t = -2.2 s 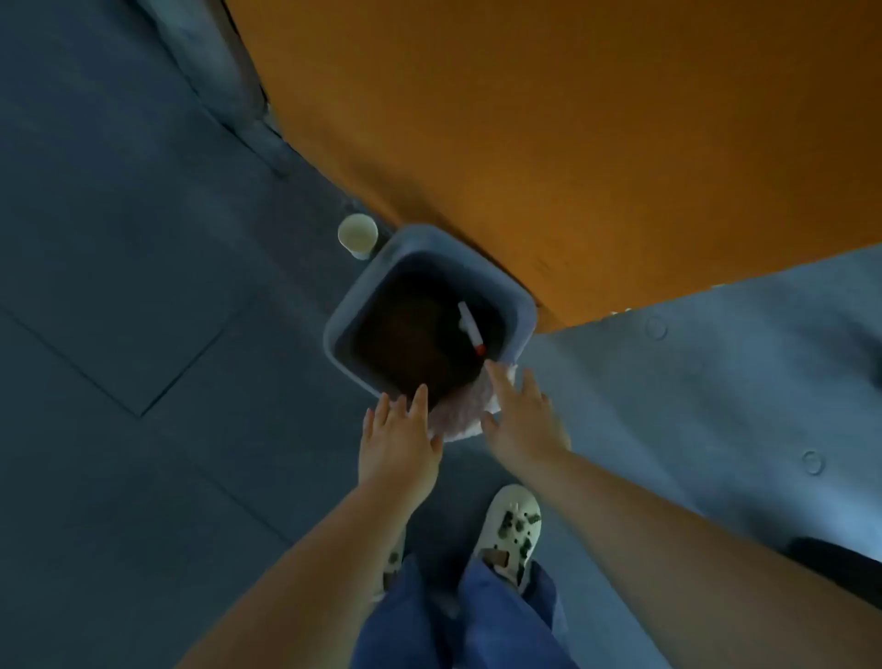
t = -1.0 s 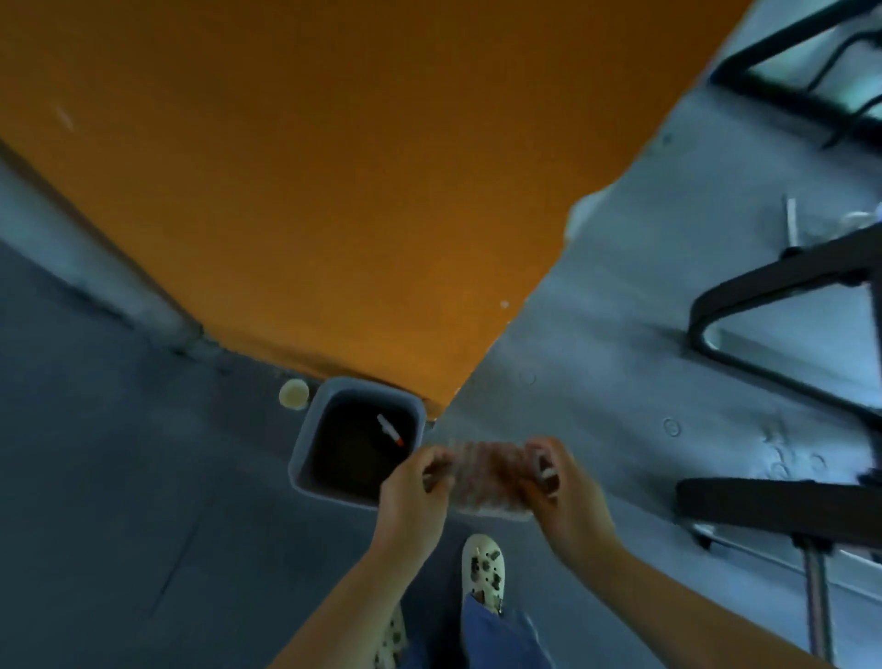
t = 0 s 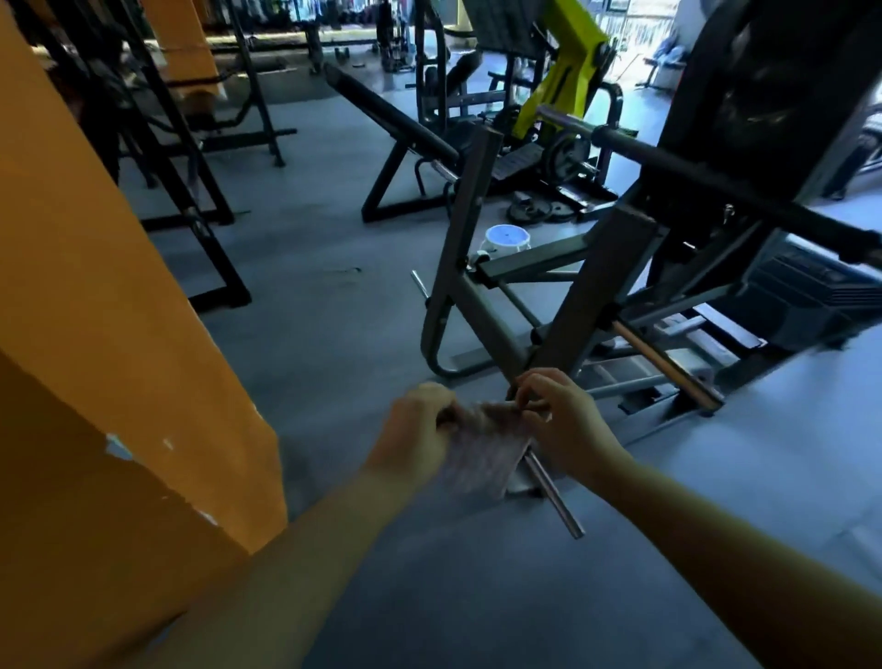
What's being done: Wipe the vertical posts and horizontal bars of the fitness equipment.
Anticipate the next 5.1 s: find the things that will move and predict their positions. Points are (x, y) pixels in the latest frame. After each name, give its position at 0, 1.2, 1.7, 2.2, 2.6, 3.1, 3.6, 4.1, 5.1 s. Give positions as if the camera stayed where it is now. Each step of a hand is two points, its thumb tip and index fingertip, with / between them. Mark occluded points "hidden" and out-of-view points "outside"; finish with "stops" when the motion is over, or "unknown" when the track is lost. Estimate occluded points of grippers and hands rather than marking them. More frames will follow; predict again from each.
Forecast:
pinkish-brown rag: (487, 444) (574, 272) (646, 223) (612, 225) (617, 225) (646, 235) (651, 239) (627, 268) (634, 263)
left hand: (443, 421)/(458, 418) (550, 234)/(554, 232) (620, 215)/(636, 198) (601, 225)/(615, 197) (609, 220)/(635, 201) (608, 217)/(632, 210) (597, 224)/(634, 208) (585, 221)/(626, 196) (594, 202)/(635, 203)
right hand: (526, 418)/(513, 411) (614, 261)/(610, 253) (676, 210)/(682, 201) (614, 209)/(621, 188) (618, 213)/(636, 200) (638, 217)/(657, 220) (612, 245)/(614, 236) (607, 279)/(604, 253) (602, 270)/(613, 258)

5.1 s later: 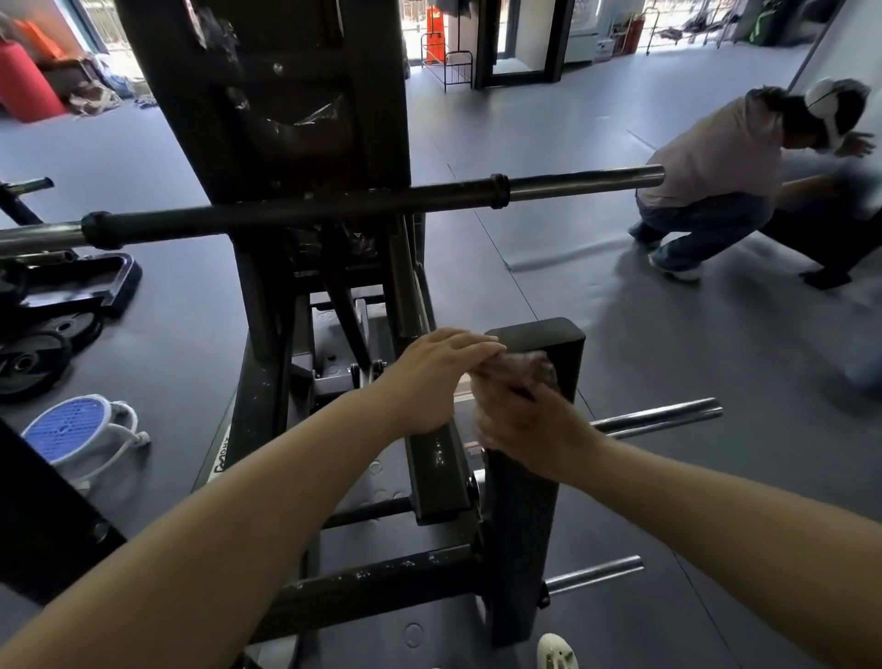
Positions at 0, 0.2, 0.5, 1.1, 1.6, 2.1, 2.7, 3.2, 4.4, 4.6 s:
pinkish-brown rag: (513, 375) (505, 414) (514, 372) (508, 491) (494, 524) (548, 357) (564, 362) (562, 357) (561, 381) (568, 409)
left hand: (436, 374)/(500, 331) (433, 392)/(500, 339) (442, 396)/(494, 335) (452, 515)/(473, 444) (449, 558)/(466, 488) (501, 412)/(511, 346) (515, 412)/(533, 344) (484, 424)/(521, 364) (516, 417)/(543, 368) (504, 424)/(535, 385)
right hand: (498, 418)/(486, 392) (504, 461)/(479, 439) (490, 415)/(479, 375) (503, 497)/(479, 480) (524, 539)/(473, 544) (509, 404)/(516, 355) (493, 401)/(535, 357) (542, 364)/(601, 326) (546, 386)/(566, 355) (530, 413)/(584, 387)

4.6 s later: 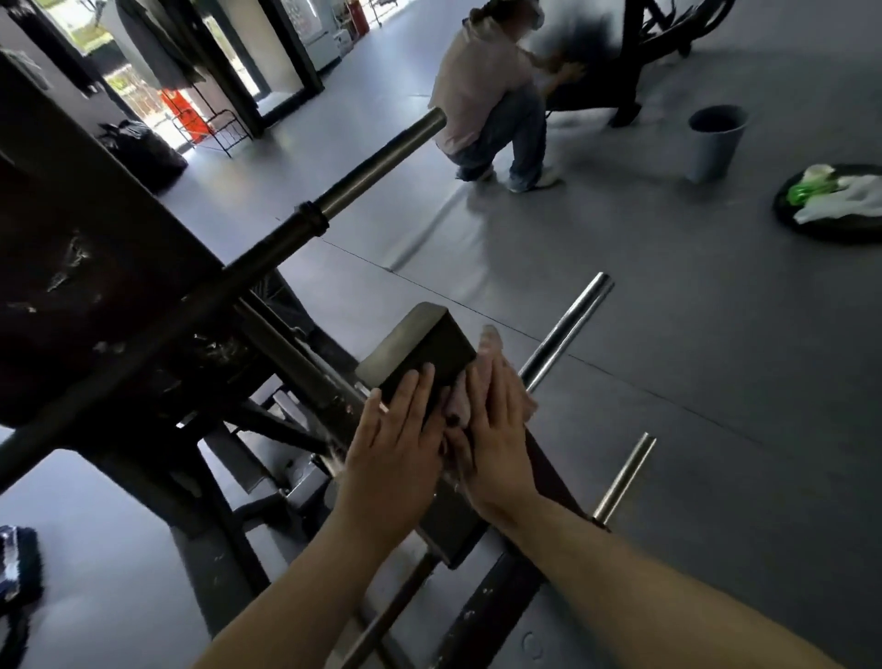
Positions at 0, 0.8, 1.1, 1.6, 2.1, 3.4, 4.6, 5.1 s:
pinkish-brown rag: (482, 383) (543, 472) (552, 485) (550, 505) (569, 525) (563, 518) (494, 483) (466, 495)
left hand: (440, 439)/(440, 383) (490, 533)/(506, 475) (500, 534)/(510, 486) (497, 533)/(514, 488) (506, 545)/(519, 502) (506, 595)/(520, 534) (489, 470)/(445, 457) (476, 478)/(432, 462)
right hand: (453, 412)/(481, 353) (506, 480)/(548, 446) (543, 475)/(561, 454) (517, 512)/(565, 488) (549, 508)/(588, 500) (534, 512)/(581, 494) (531, 466)/(475, 436) (535, 504)/(487, 455)

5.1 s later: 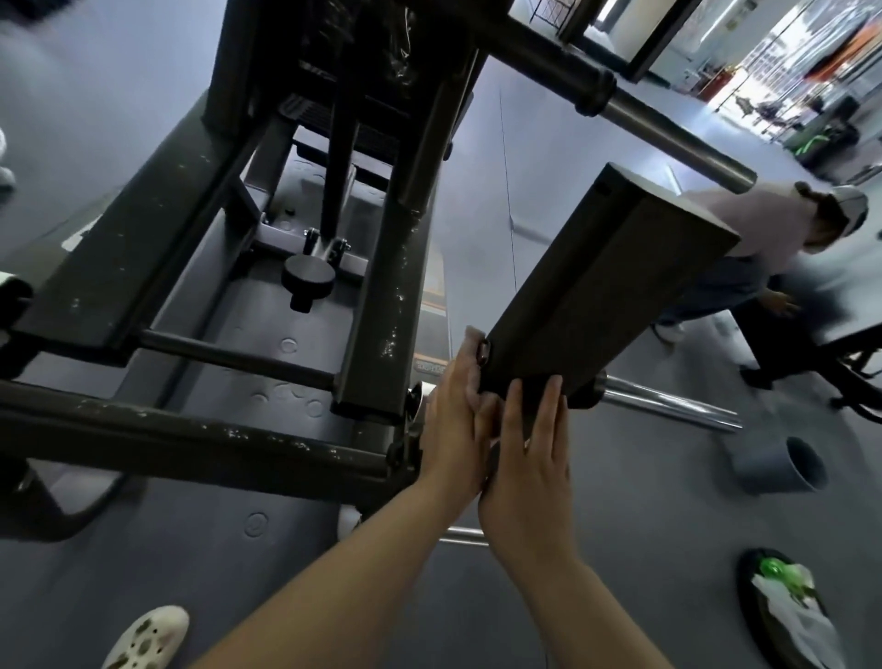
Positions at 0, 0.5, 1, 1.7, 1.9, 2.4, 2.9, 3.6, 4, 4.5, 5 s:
pinkish-brown rag: (473, 379) (434, 428) (421, 436) (416, 457) (446, 472) (509, 414) (517, 426) (453, 491) (441, 501) (442, 497) (471, 476)
left hand: (511, 380)/(480, 326) (470, 442)/(439, 383) (435, 453)/(417, 408) (454, 470)/(435, 431) (510, 472)/(437, 450) (514, 483)/(523, 429) (476, 513)/(500, 436) (423, 542)/(464, 488) (409, 545)/(444, 495) (409, 564)/(446, 500) (443, 597)/(440, 506)
right hand: (484, 462)/(515, 383) (456, 514)/(467, 434) (454, 551)/(457, 449) (483, 573)/(455, 463) (508, 551)/(490, 467) (549, 483)/(543, 426) (538, 452)/(557, 419) (463, 478)/(446, 464) (439, 496)/(420, 495) (457, 484)/(420, 486) (469, 483)/(468, 469)

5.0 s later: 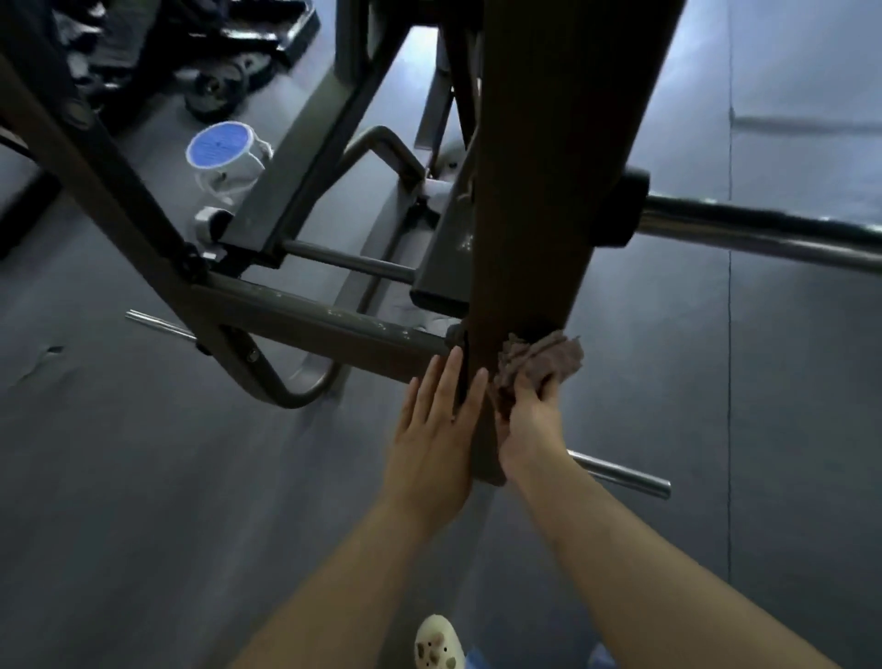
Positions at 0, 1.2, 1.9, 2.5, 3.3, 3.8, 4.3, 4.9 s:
pinkish-brown rag: (536, 363) outside outside outside outside outside outside outside
left hand: (467, 459)/(473, 372) outside outside outside outside outside outside outside
right hand: (524, 364)/(542, 360) outside outside outside outside outside outside outside

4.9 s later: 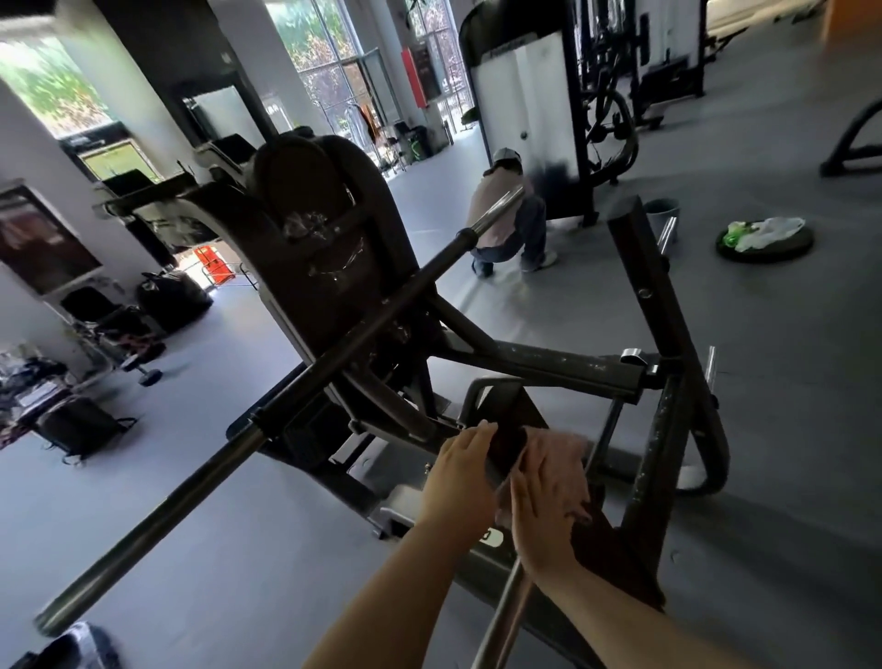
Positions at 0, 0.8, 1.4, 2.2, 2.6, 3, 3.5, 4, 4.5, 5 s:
pinkish-brown rag: (554, 469) (533, 446) (565, 457) hidden hidden hidden (569, 456) (574, 453) (605, 505) (530, 509)
left hand: (483, 465)/(491, 406) (483, 463)/(488, 409) (478, 467)/(488, 403) (539, 468)/(504, 420) (533, 449)/(494, 382) (532, 457)/(497, 385) (536, 477)/(510, 402) (550, 540)/(529, 459) (531, 600)/(537, 524) (515, 562)/(489, 507)
right hand: (510, 464)/(526, 439) (487, 475)/(499, 432) (528, 437)/(538, 423) unknown

